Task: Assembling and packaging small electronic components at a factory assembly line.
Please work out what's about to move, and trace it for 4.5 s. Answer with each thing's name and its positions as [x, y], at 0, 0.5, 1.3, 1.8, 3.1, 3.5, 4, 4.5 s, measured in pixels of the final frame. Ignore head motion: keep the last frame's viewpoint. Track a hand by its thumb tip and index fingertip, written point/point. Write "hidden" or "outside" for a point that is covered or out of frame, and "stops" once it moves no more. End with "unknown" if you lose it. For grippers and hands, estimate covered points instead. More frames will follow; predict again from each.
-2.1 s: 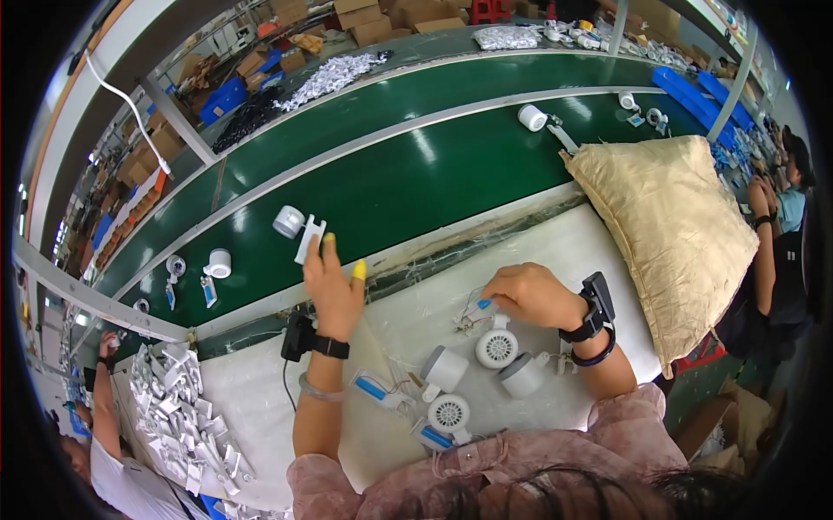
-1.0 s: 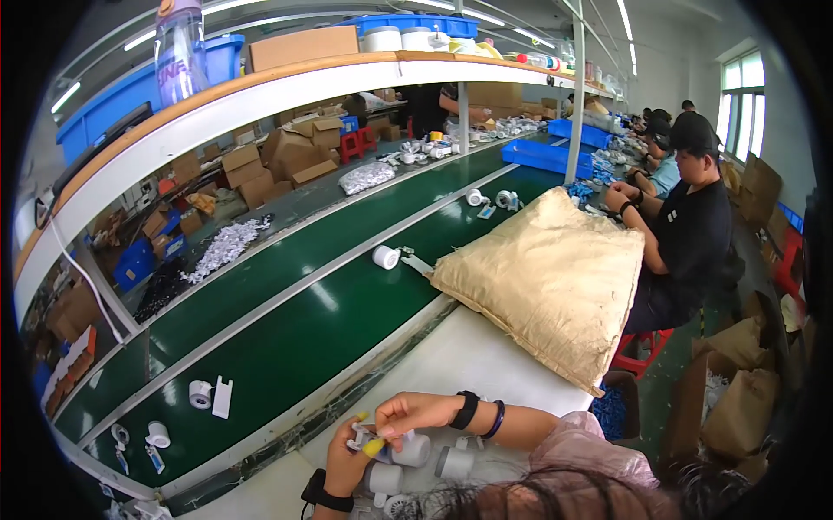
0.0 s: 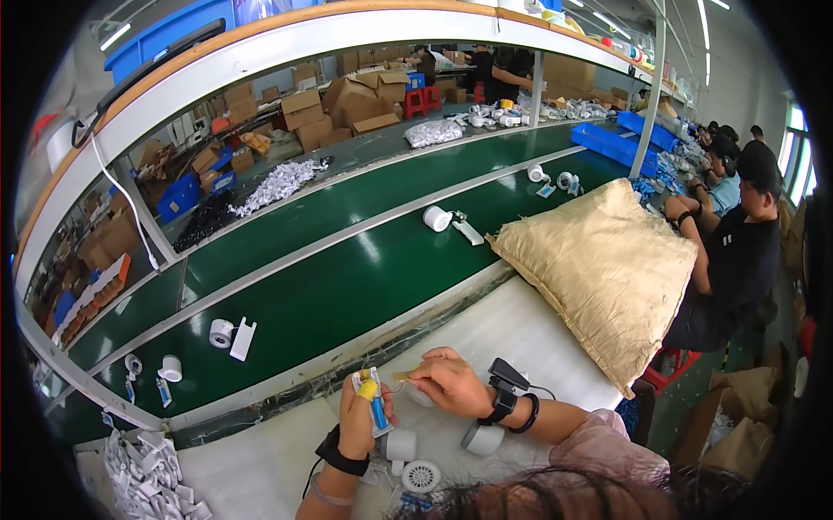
white mini fan with open handle: [391, 396] [384, 403] [401, 401] [419, 399] [414, 396] [404, 403] [389, 398] [388, 393]
left hand: [369, 379]/[378, 376] [382, 390]/[382, 377] [393, 399]/[388, 380] [410, 391]/[409, 371] [398, 395]/[396, 381] [396, 399]/[392, 375] [384, 391]/[380, 370] [391, 398]/[380, 374]
right hand: [415, 385]/[416, 377] [418, 387]/[417, 381] [429, 383]/[423, 362] [655, 248]/[662, 241] [622, 240]/[631, 236] [485, 357]/[469, 328] [414, 409]/[409, 401] [420, 396]/[409, 382]

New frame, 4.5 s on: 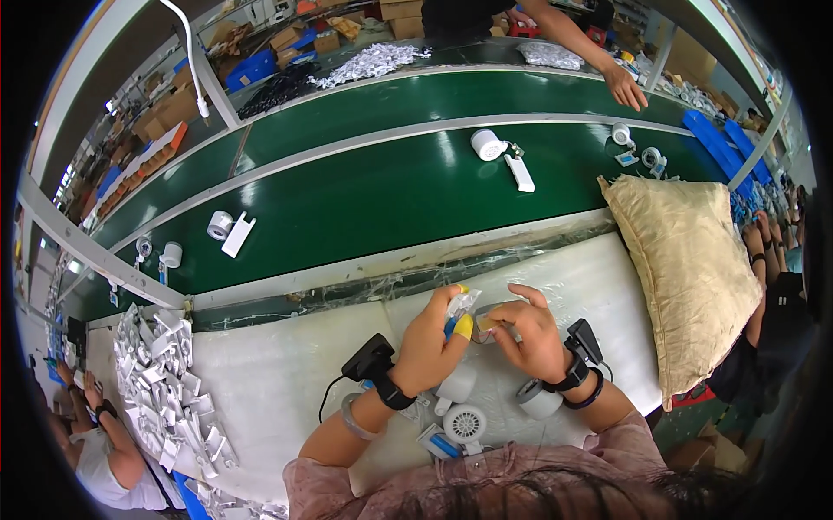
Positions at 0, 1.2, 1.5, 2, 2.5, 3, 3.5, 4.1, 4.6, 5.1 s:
white mini fan with open handle: [469, 320] [481, 322] [479, 324] [481, 322] [426, 293] [306, 248] [228, 292] stops
white mini fan with open handle: [501, 153] [501, 153] [501, 153] [501, 153] [501, 153] [501, 153] [435, 165] [415, 285] [419, 323] [424, 338]
left hand: [462, 323]/[459, 291] [475, 340]/[482, 309] [484, 344]/[481, 307] [480, 337]/[481, 308] [379, 261]/[396, 261] [352, 251]/[313, 231] [376, 262]/[369, 238] [429, 273]/[440, 266] [449, 306]/[463, 292] [399, 286]/[403, 266]
right hand: [494, 329]/[491, 311] [494, 333]/[493, 328] [494, 333]/[495, 328] [493, 334]/[494, 328] [496, 320]/[497, 313] [474, 230]/[481, 208] [468, 187]/[469, 182] [460, 310]/[446, 288] [469, 293]/[449, 281] [480, 315]/[486, 304]

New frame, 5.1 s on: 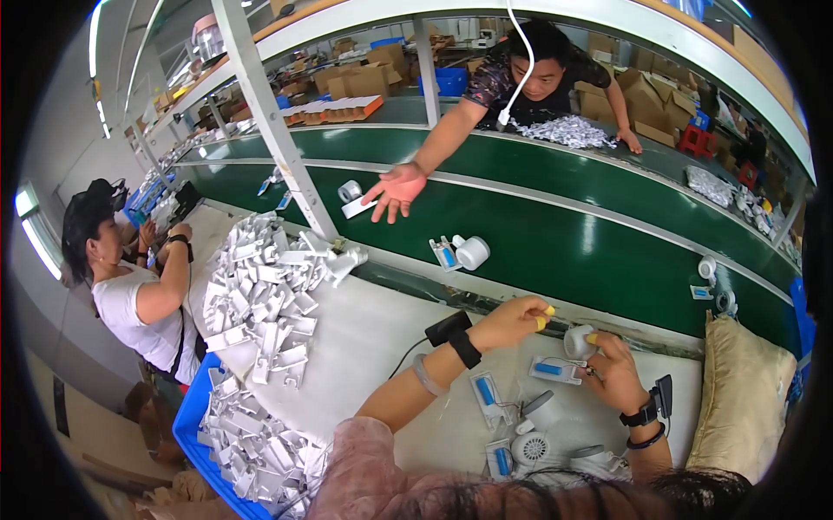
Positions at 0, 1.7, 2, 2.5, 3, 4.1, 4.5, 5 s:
white mini fan with open handle: [570, 355] [604, 350] [604, 364] [606, 360] [622, 350] [614, 344] [613, 347] [608, 353]
left hand: [537, 324]/[547, 311] [562, 391]/[568, 357] [571, 397]/[578, 380] [556, 378]/[568, 351] [566, 380]/[577, 358] [570, 385]/[581, 363] stops
right hand: [583, 375]/[592, 368] [586, 376]/[589, 368] [598, 382]/[597, 376] [572, 405]/[568, 396] [582, 394]/[589, 390] [585, 382]/[590, 376] stops

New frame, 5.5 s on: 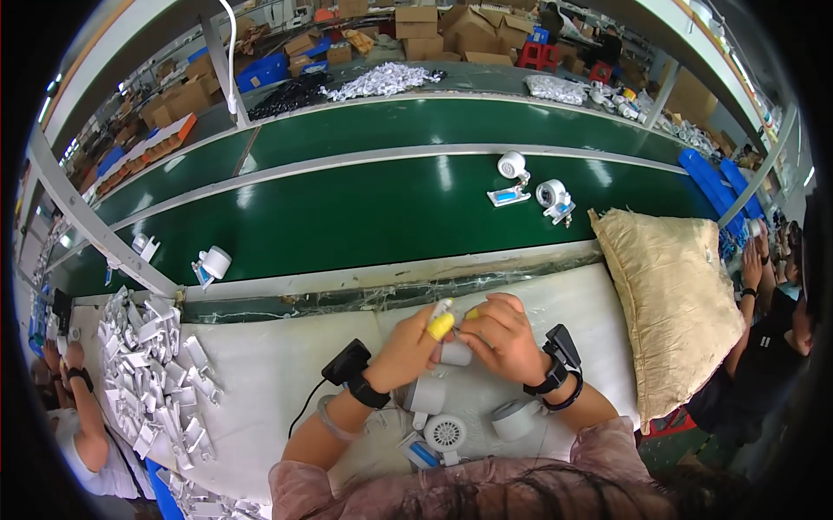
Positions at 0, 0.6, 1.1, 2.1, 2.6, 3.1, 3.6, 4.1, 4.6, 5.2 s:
white mini fan with open handle: [449, 334] [291, 194] stops
white mini fan with open handle: [510, 178] [500, 178] [494, 195] [454, 362] [481, 359] [463, 334] [447, 330] [448, 328] [453, 330] [456, 332]
left hand: [441, 315]/[448, 308] [364, 277]/[365, 263] [390, 291]/[400, 282] [433, 336]/[438, 334] [429, 330]/[434, 324] [432, 324]/[439, 310] [442, 337]/[447, 314] [438, 330]/[442, 315] [444, 350]/[449, 319] [450, 357]/[453, 322]
right hand: [469, 335]/[469, 327] [499, 214]/[490, 194] [483, 226]/[475, 217] [450, 337]/[431, 310] [469, 345]/[459, 341] [471, 340]/[472, 330] [469, 340]/[471, 337] [476, 337]/[477, 334] [469, 347]/[467, 340] [468, 347]/[468, 341]

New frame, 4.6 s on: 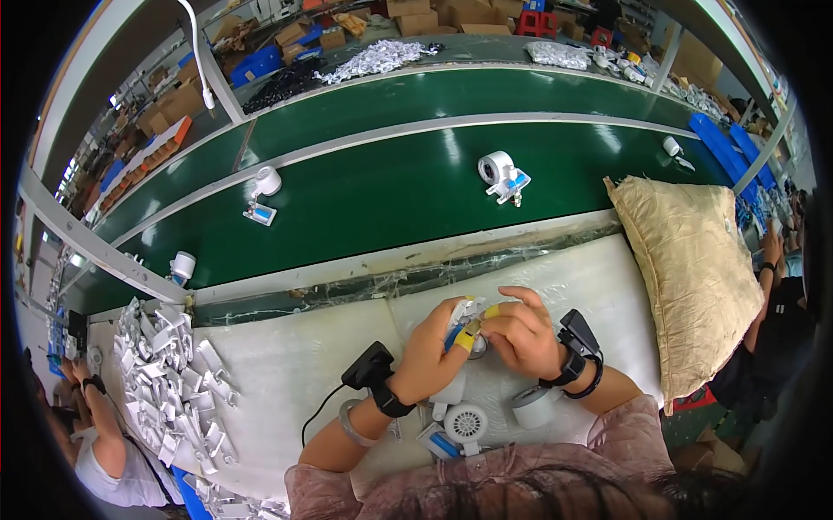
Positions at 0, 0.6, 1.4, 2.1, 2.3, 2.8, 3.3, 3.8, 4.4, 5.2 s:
white mini fan with open handle: [467, 328] [471, 330] [472, 328] [463, 338] [396, 319] [239, 221] stops
white mini fan with open handle: [502, 175] [502, 175] [502, 175] [502, 175] [502, 175] [448, 188] [438, 191] [468, 352] [495, 357] [464, 324]
left hand: [462, 336]/[466, 303] [469, 342]/[470, 306] [472, 341]/[470, 307] [462, 324]/[465, 303] [402, 273]/[415, 270] [381, 268]/[369, 243] [396, 271]/[396, 254] [473, 317]/[460, 267] [463, 332]/[462, 297] [448, 310]/[454, 294]
right hand: [488, 331]/[486, 325] [487, 332]/[487, 326] [487, 330]/[487, 326] [483, 326]/[483, 318] [486, 292]/[484, 278] [475, 200]/[470, 192] [460, 204]/[458, 198] [483, 315]/[481, 305] [494, 306]/[496, 292] [484, 314]/[483, 308]

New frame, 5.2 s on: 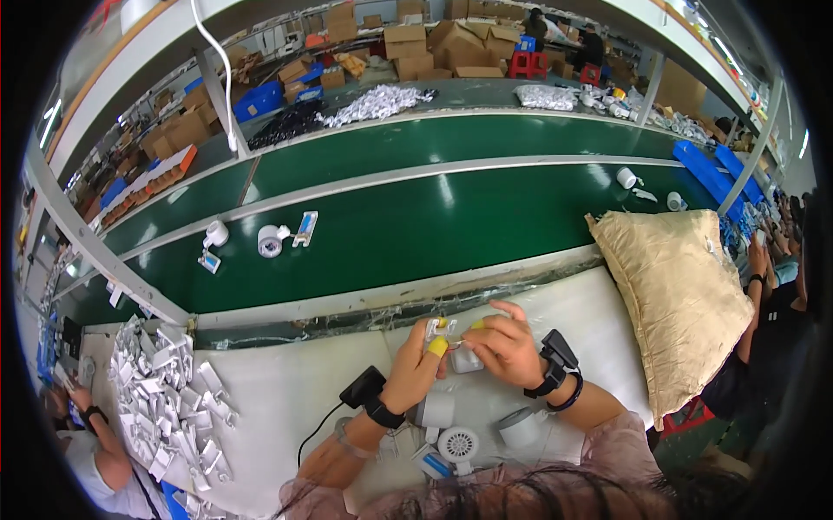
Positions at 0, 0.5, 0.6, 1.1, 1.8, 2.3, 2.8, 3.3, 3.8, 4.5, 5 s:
white mini fan with open handle: [452, 343] [451, 349] [452, 349] [452, 349] [452, 350] [454, 350] [456, 351] [456, 353] [451, 352] [324, 260] [324, 260]
left hand: [439, 341]/[445, 327] [447, 356]/[451, 329] [448, 355]/[452, 329] [451, 356]/[463, 335] [449, 357]/[458, 331] [451, 361]/[459, 332] [465, 361]/[456, 329] [458, 362]/[455, 329] [450, 346]/[455, 332] [375, 305]/[368, 283] [417, 328]/[421, 315]
right hand: [472, 344]/[471, 338] [473, 353]/[472, 352] [474, 354]/[471, 353] [474, 354]/[473, 353] [474, 354]/[473, 352] [472, 353]/[473, 348] [472, 352]/[473, 348] [474, 352]/[471, 349] [469, 351]/[469, 344] [443, 416]/[435, 403] [438, 408]/[439, 401]

